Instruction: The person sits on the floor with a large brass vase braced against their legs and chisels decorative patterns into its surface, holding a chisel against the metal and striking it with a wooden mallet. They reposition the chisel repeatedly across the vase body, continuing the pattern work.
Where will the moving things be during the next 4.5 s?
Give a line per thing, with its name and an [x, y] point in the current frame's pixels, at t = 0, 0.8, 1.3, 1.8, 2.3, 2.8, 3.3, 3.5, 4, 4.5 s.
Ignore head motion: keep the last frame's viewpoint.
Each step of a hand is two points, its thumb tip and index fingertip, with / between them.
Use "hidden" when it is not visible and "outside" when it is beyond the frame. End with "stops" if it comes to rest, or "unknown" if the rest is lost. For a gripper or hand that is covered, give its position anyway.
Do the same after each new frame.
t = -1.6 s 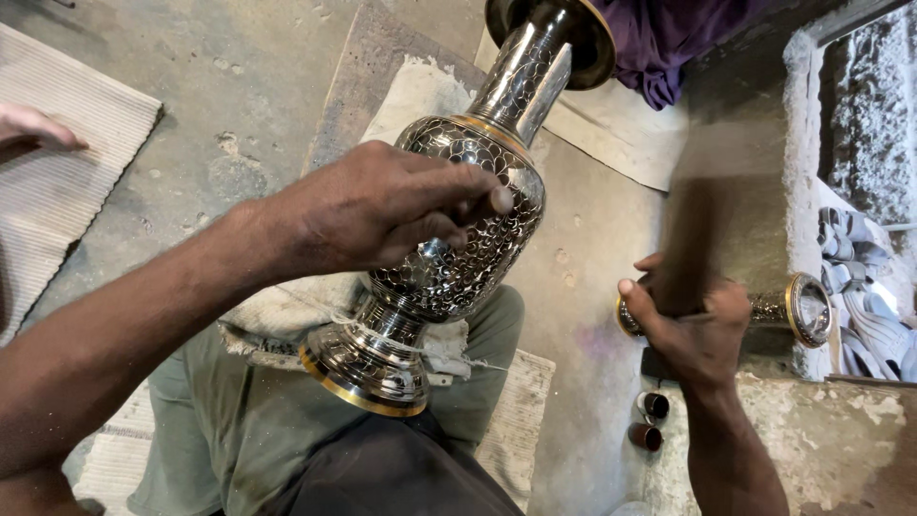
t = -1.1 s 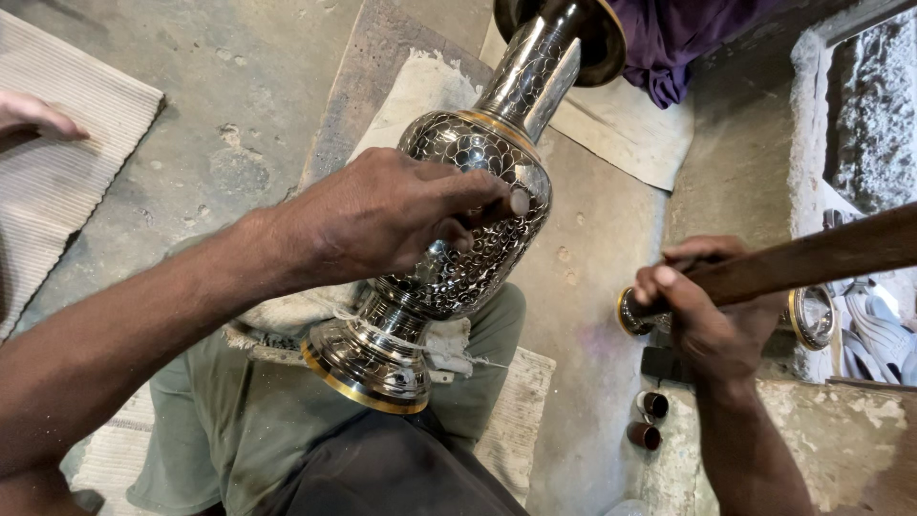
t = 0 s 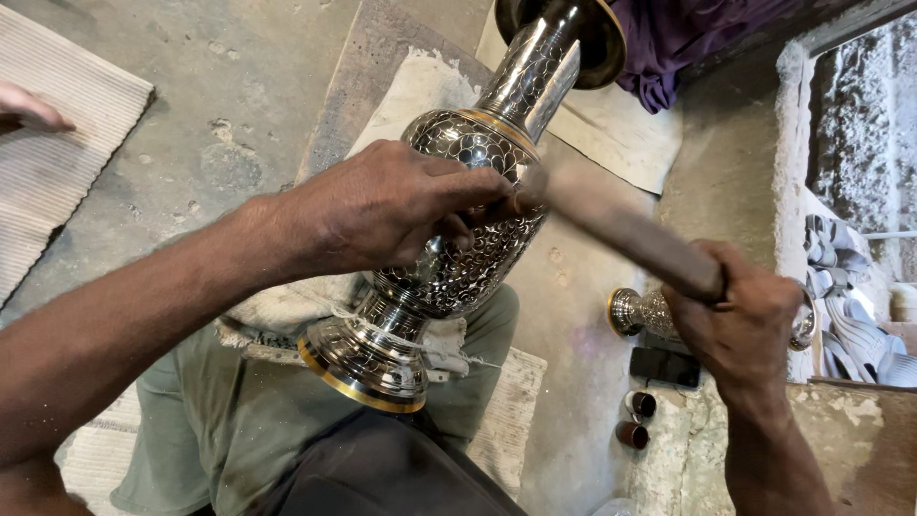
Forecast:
wooden mallet stick: [630, 232] [628, 247] [637, 252] [663, 242] [729, 259] [637, 232] [727, 232] [692, 231] [650, 266] [691, 252]
metal chisel: [504, 205] [509, 220] [480, 161] [505, 215] [507, 208] [509, 211] [508, 221] [507, 221] [503, 230] [504, 210]
left hand: [437, 225]/[512, 199] [439, 236]/[515, 218] [461, 208]/[500, 158] [436, 229]/[510, 199] [443, 234]/[511, 202] [449, 237]/[514, 203] [443, 218]/[508, 210] [443, 218]/[510, 213] [435, 214]/[513, 210] [441, 215]/[502, 198]

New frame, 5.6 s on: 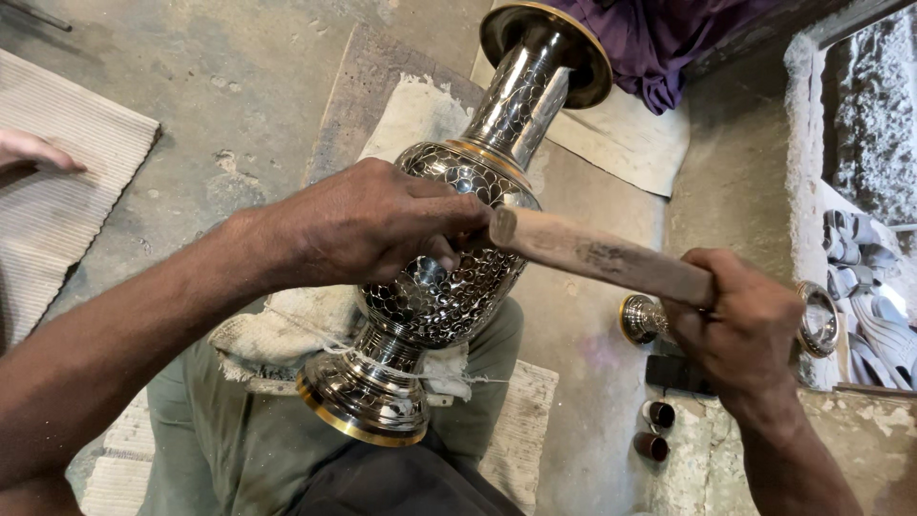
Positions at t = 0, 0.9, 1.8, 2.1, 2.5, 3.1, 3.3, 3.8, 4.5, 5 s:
wooden mallet stick: [609, 259] [782, 187] [550, 174] [613, 146] [562, 157] [532, 180] [527, 186] [584, 176] [687, 118] [552, 121]
metal chisel: [480, 229] [477, 195] [478, 189] [476, 191] [472, 193] [465, 202] [460, 201] [456, 170] [452, 179] [444, 180]
left hand: [430, 250]/[488, 221] [457, 232]/[481, 191] [459, 226]/[499, 174] [455, 225]/[489, 179] [454, 221]/[480, 189] [448, 220]/[480, 189] [443, 219]/[466, 194] [457, 211]/[462, 165] [444, 215]/[473, 157] [441, 219]/[458, 159]
right hand: [661, 278]/[684, 266] [623, 274]/[643, 260] [609, 239]/[625, 218] [610, 236]/[629, 205] [603, 236]/[616, 202] [613, 242]/[620, 212] [617, 242]/[620, 212] [611, 260]/[633, 224] [591, 225]/[597, 215] [597, 223]/[610, 208]

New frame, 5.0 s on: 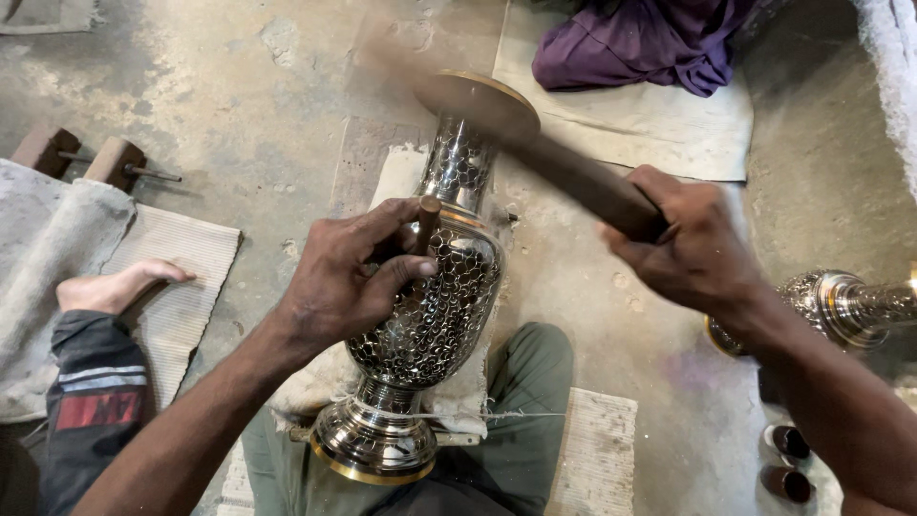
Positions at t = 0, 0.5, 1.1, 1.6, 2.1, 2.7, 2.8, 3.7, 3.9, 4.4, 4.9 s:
wooden mallet stick: [530, 146] [578, 118] [565, 145] [621, 118] [545, 204] [629, 143] [501, 179] [491, 191] [613, 136] [558, 138] [535, 210]
metal chisel: [424, 229] [426, 231] [431, 235] [434, 238] [437, 243] [438, 227] [439, 226] [446, 233] stops
left hand: [429, 265]/[432, 208] [428, 268]/[434, 207] [430, 271]/[444, 211] [431, 273]/[450, 211] [432, 280]/[438, 243] [437, 268]/[447, 203] [437, 268]/[449, 204] [442, 265]/[454, 204] [442, 267]/[455, 200] [447, 270]/[461, 213] [436, 260]/[446, 229]
right hand: [606, 232]/[616, 214] [600, 240]/[609, 217] [602, 243]/[611, 219] [598, 244]/[608, 227] [595, 240]/[608, 223] [601, 242]/[611, 210] [609, 245]/[612, 213] [605, 242]/[618, 223] [595, 243]/[607, 217] [615, 251]/[625, 220] [624, 267]/[627, 237]

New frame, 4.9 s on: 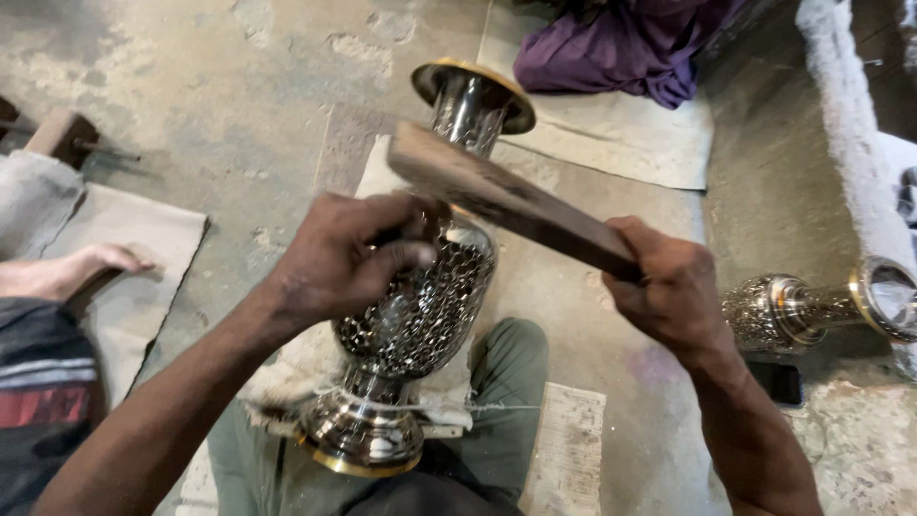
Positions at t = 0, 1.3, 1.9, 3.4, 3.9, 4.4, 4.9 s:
wooden mallet stick: [519, 205] [654, 95] [489, 141] [725, 283] [654, 324] [757, 321] [661, 315]
metal chisel: [434, 224] [412, 221] [409, 216] [480, 279] [487, 276] stops
left hand: [424, 249]/[435, 219] [416, 255]/[420, 192] [414, 251]/[420, 194] [420, 275]/[499, 264] [442, 273]/[497, 270] [444, 279]/[504, 267] [453, 273]/[496, 261]
right hand: [602, 262]/[605, 234] [589, 226]/[610, 171] [595, 233]/[588, 183] [603, 332]/[616, 315] [644, 335]/[667, 312] [634, 322]/[646, 310] [628, 323]/[640, 316]

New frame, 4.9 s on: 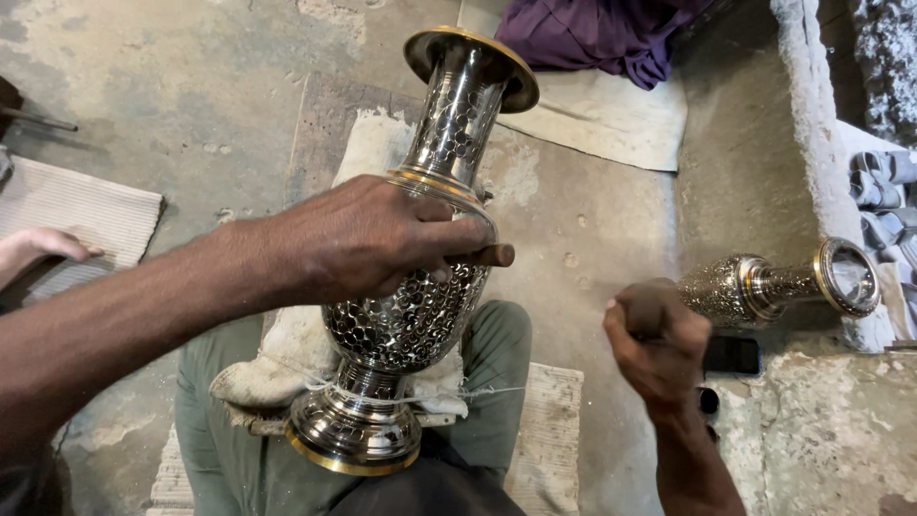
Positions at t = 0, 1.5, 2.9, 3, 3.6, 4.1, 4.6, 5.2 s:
wooden mallet stick: [645, 294] [757, 311] [637, 284] [576, 285] [557, 275] [603, 223] [587, 223] [623, 246]
metal chisel: [483, 255] [489, 257] [490, 255] [488, 255] [465, 241] [473, 209] stops
left hand: [443, 255]/[489, 243] [446, 252]/[497, 243] [437, 246]/[493, 235] [433, 253]/[490, 239] [436, 247]/[473, 231] [450, 237]/[486, 196] [458, 230]/[480, 196] [449, 220]/[477, 192]
right hand: [612, 302]/[625, 295] [601, 298]/[615, 292] [589, 311]/[604, 305] [592, 314]/[604, 306] [598, 308]/[609, 303] [604, 280]/[618, 275] [617, 260]/[622, 251] [614, 274]/[623, 265]

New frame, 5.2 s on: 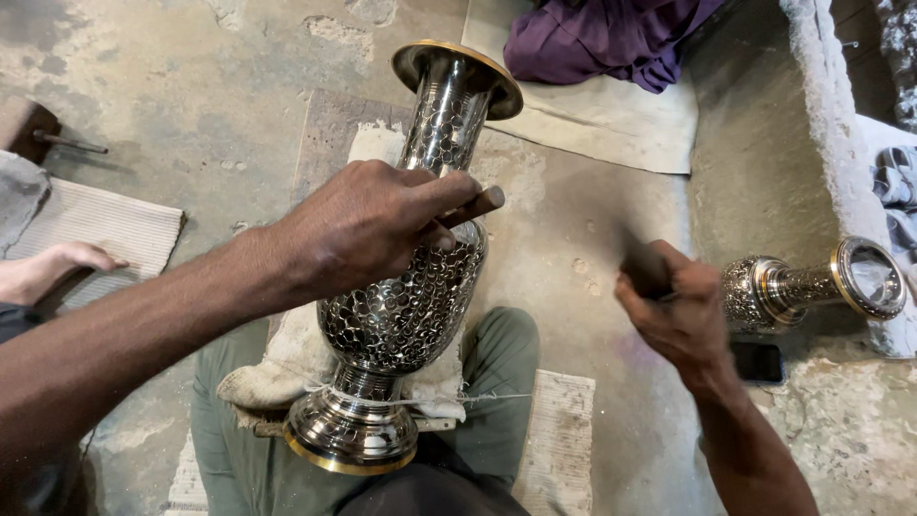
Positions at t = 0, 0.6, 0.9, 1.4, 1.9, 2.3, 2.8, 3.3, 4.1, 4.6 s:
wooden mallet stick: [628, 247] [633, 241] [635, 237] [593, 245] [614, 230] [629, 213] [592, 247] [644, 241] [625, 252] [582, 248]
metal chisel: [473, 208] [477, 211] [478, 214] [469, 215] [471, 191] [484, 216] [482, 213] [488, 212] [491, 218] [483, 220]
left hand: [446, 224]/[472, 196] [453, 237]/[478, 205] [452, 236]/[487, 200] [448, 235]/[469, 206] [454, 211]/[481, 177] [459, 224]/[489, 201] stops
right hand: [619, 275]/[628, 266] [613, 279]/[621, 270] [614, 280]/[625, 275] [618, 267]/[627, 264] [608, 273]/[626, 270] [604, 274]/[612, 268] [598, 285]/[609, 265] [611, 282]/[618, 271] [608, 291]/[616, 283] [612, 291]/[620, 275]

